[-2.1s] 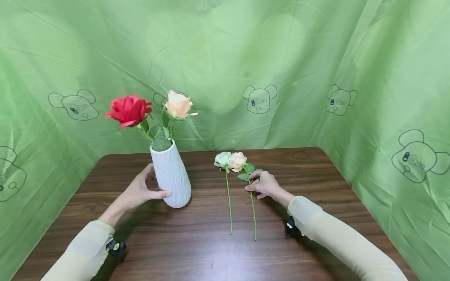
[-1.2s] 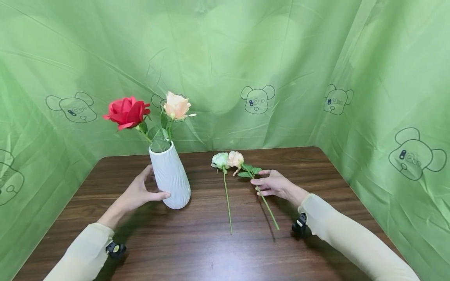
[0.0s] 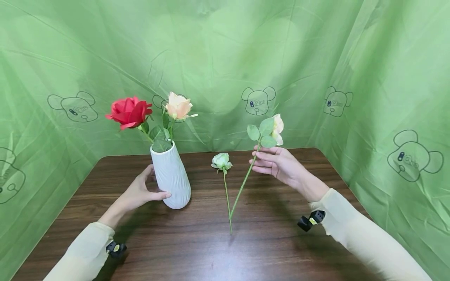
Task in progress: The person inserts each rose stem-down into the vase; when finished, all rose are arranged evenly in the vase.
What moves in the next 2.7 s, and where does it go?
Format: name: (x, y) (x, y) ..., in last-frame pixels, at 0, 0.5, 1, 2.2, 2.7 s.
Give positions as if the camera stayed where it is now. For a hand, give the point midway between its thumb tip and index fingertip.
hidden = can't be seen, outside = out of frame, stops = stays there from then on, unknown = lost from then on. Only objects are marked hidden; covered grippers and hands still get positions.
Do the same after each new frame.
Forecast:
peach rose with leafy stem: (256, 154) (259, 142) (256, 122) (225, 107) (207, 107)
right hand: (256, 153) (259, 142) (253, 124) (217, 112) (201, 112)

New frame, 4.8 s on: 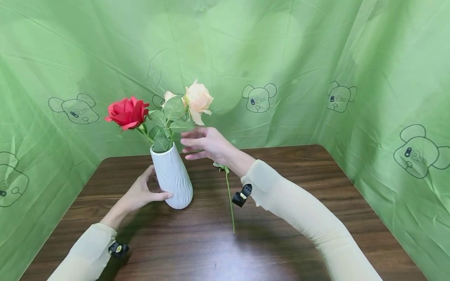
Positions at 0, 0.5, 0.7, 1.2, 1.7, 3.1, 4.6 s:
pale green rose: (228, 181) (228, 181) (228, 181) (228, 181) (228, 181) (230, 180) (238, 154)
right hand: (179, 139) (201, 145) (208, 152) (222, 165) (226, 177) (227, 180) (236, 160)

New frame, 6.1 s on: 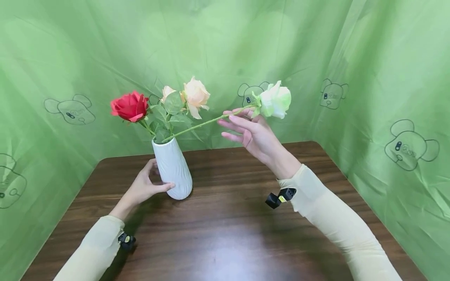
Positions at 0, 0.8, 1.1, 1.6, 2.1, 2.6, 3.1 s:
pale green rose: (234, 113) (230, 106) (223, 104) (211, 107) (200, 108) (186, 112) (172, 138)
right hand: (230, 116) (223, 111) (218, 110) (208, 112) (196, 112) (184, 118) (182, 145)

